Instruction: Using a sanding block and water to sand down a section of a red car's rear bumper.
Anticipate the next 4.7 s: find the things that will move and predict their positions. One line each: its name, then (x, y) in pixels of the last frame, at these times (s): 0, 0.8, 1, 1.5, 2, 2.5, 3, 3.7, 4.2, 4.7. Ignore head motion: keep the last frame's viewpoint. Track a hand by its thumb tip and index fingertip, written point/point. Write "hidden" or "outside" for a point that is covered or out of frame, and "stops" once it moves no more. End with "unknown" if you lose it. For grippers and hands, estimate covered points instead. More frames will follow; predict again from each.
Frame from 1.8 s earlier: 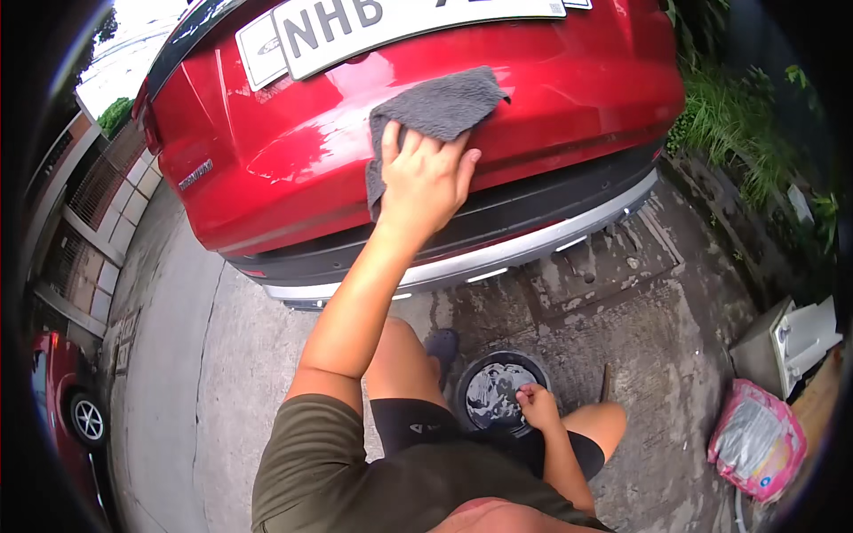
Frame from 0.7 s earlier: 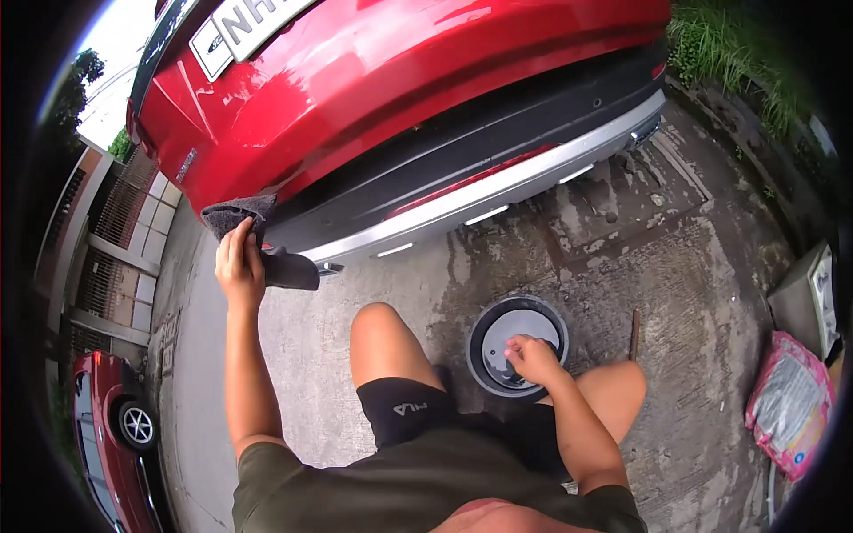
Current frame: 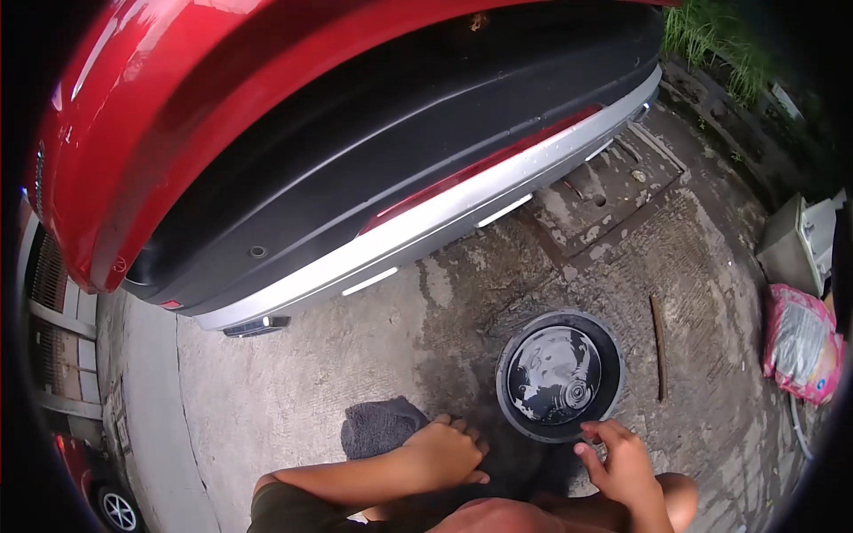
grey microfiber towel: (381, 429) (413, 429) (420, 426) (439, 408) (422, 405) (344, 416) stops
grey and yellow folded sandpaper: hidden hidden hidden hidden hidden (525, 337) (566, 351) (561, 365) (558, 377) (552, 381)
left hand: (477, 477)/(466, 455) (467, 481)/(484, 470) (469, 475)/(486, 466) (479, 464)/(497, 462) (470, 471)/(470, 436) (459, 485)/(439, 438) (511, 458)/(502, 427) (523, 367)/(518, 342) (538, 388)/(556, 357) (528, 360)/(532, 339)
right hand: (579, 451)/(586, 433) (556, 415)/(565, 403) (548, 416)/(558, 403) (541, 394)/(542, 369) (531, 381)/(540, 364) (527, 345)/(530, 345) (565, 360)/(570, 358) (573, 381)/(564, 372) (567, 402)/(571, 398) (569, 394)/(566, 386)

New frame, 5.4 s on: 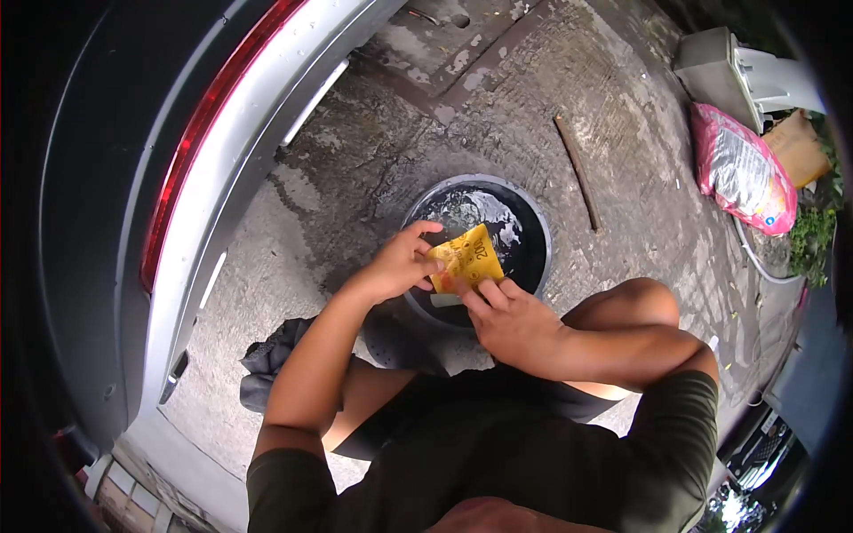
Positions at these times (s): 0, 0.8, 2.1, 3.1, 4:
grey microfiber towel: (276, 364) (276, 364) (276, 364) hidden (274, 271)
grey and yellow folded sandpaper: (464, 263) (450, 228) (444, 189) (423, 193) hidden
left hand: (443, 262)/(442, 233) (433, 207)/(444, 200) (420, 183)/(429, 165) (414, 177)/(424, 178) (291, 290)/(275, 273)
right hand: (490, 327)/(483, 310) (473, 258)/(460, 241) (460, 191)/(472, 194) (428, 229)/(423, 182) (424, 217)/(426, 204)

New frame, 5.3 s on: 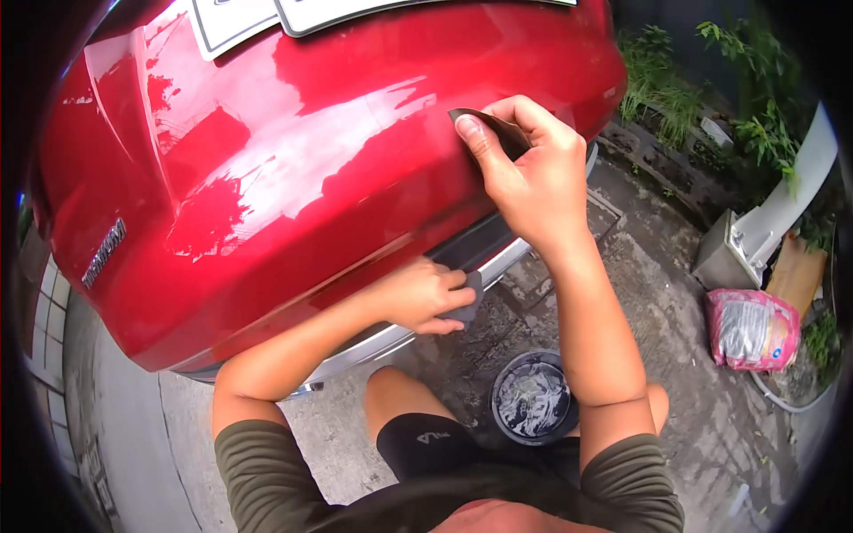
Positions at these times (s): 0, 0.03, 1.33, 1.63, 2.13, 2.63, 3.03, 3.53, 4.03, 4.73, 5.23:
grey microfiber towel: (462, 298) (459, 298) (444, 314) (439, 329) (411, 371) (418, 365) (419, 363) (418, 365) (419, 366) (416, 370) (414, 373)
grey and yellow folded sandpaper: (490, 131) (489, 126) (480, 114) (544, 108) (540, 133) (535, 160) (542, 126) (540, 121) (523, 126) (513, 130) (484, 133)
left hand: (459, 330)/(462, 302) (460, 326)/(464, 299) (457, 348)/(457, 316) (447, 359)/(449, 328) (407, 397)/(423, 366) (409, 391)/(425, 361) (412, 391)/(429, 360) (412, 393)/(428, 363) stops
right hand: (465, 127)/(488, 128) (462, 121)/(487, 121) (457, 105)/(492, 121) (531, 97)/(552, 113) (525, 407)/(531, 405) (513, 144)/(531, 148) (514, 104)/(534, 118) (519, 101)/(537, 123) (492, 113)/(515, 126) (487, 115)/(513, 138) (457, 121)/(494, 149)

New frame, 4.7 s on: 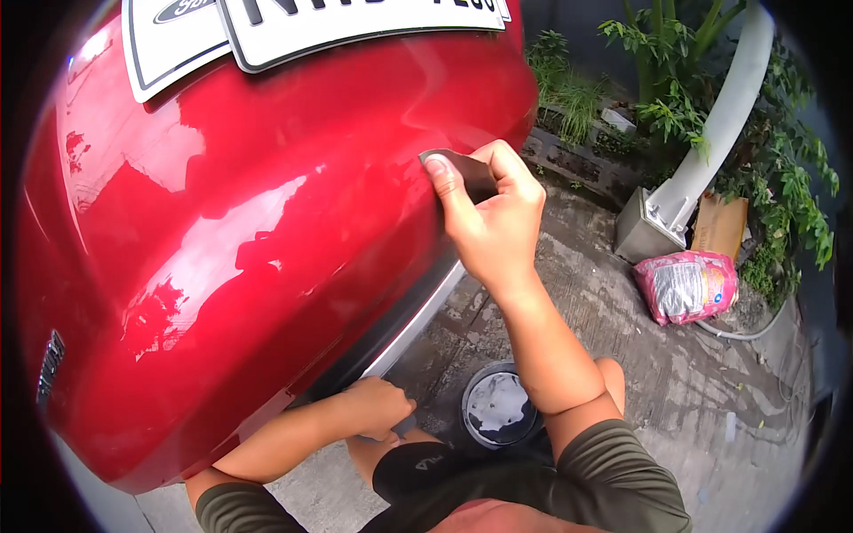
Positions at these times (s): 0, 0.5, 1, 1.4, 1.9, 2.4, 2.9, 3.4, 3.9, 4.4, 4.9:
grey and yellow folded sandpaper: (460, 175) (433, 184) (421, 169) (527, 195) (500, 412) (518, 343) (449, 201) (443, 183) (436, 186) (443, 173) (424, 184)
right hand: (432, 163)/(459, 182) (405, 175)/(445, 199) (396, 161)/(442, 183) (539, 157)/(533, 162) (508, 424)/(504, 420) (521, 344)/(526, 332) (449, 236)/(441, 207) (436, 250)/(425, 180) (432, 267)/(409, 200) (433, 249)/(420, 175) (409, 260)/(397, 184)

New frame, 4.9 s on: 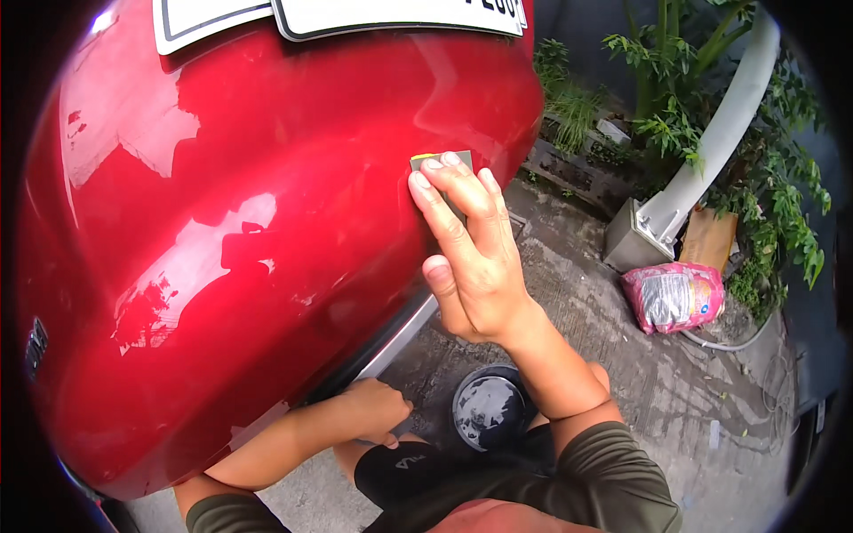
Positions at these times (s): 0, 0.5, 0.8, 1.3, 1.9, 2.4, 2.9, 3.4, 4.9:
grey and yellow folded sandpaper: (444, 184) (435, 170) (483, 143) (458, 150) (489, 159) (485, 184) (475, 209) (457, 217) (485, 182)
left hand: (391, 447)/(392, 415) (389, 448)/(391, 415) (393, 444)/(395, 411) (384, 449)/(383, 417) (390, 447)/(390, 416) (384, 450)/(384, 417) (375, 454)/(377, 421) (376, 447)/(376, 414) (385, 447)/(379, 412)
right hand: (424, 260)/(417, 181) (423, 239)/(414, 168) (460, 177)/(473, 117) (432, 213)/(442, 146) (458, 213)/(483, 148) (446, 233)/(478, 174) (428, 261)/(467, 194) (406, 275)/(445, 197) (450, 228)/(488, 167)

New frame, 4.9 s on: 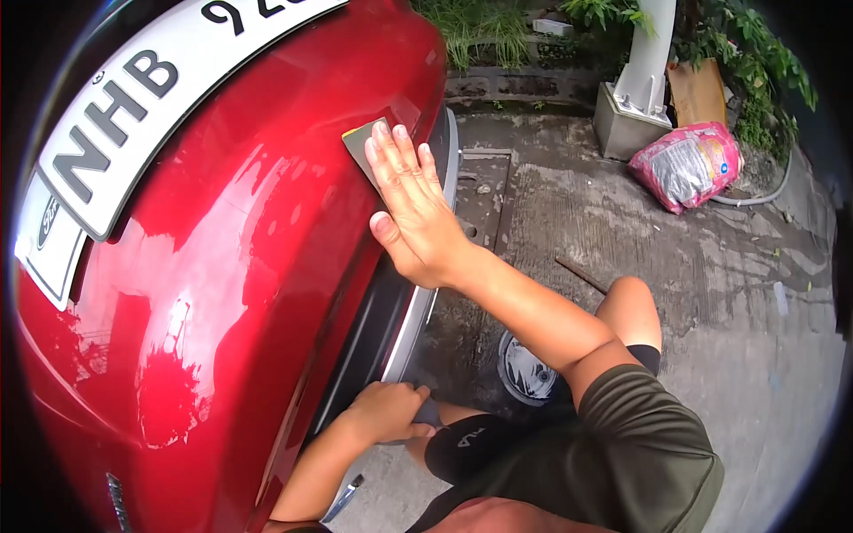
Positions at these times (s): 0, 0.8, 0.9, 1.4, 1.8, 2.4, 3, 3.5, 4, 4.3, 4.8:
grey and yellow folded sandpaper: (376, 160) (347, 269) (359, 229) (369, 173) (299, 305) (368, 164) (322, 309) (332, 250) (370, 193) (391, 161) (378, 150)
left hand: (431, 436)/(417, 404) (436, 433)/(428, 394) (431, 437)/(420, 400) (431, 436)/(418, 403) (438, 429)/(431, 388) (432, 437)/(420, 402) (438, 425)/(437, 382) (428, 444)/(425, 404) (441, 431)/(433, 396) (434, 436)/(420, 404) (432, 439)/(422, 402)
right hand: (368, 219)/(371, 144) (341, 324)/(353, 238) (352, 274)/(372, 194) (348, 236)/(370, 156) (313, 381)/(294, 293) (343, 234)/(368, 151) (333, 385)/(319, 301) (332, 326)/(327, 232) (351, 274)/(367, 189) (343, 257)/(365, 168) (351, 216)/(379, 140)

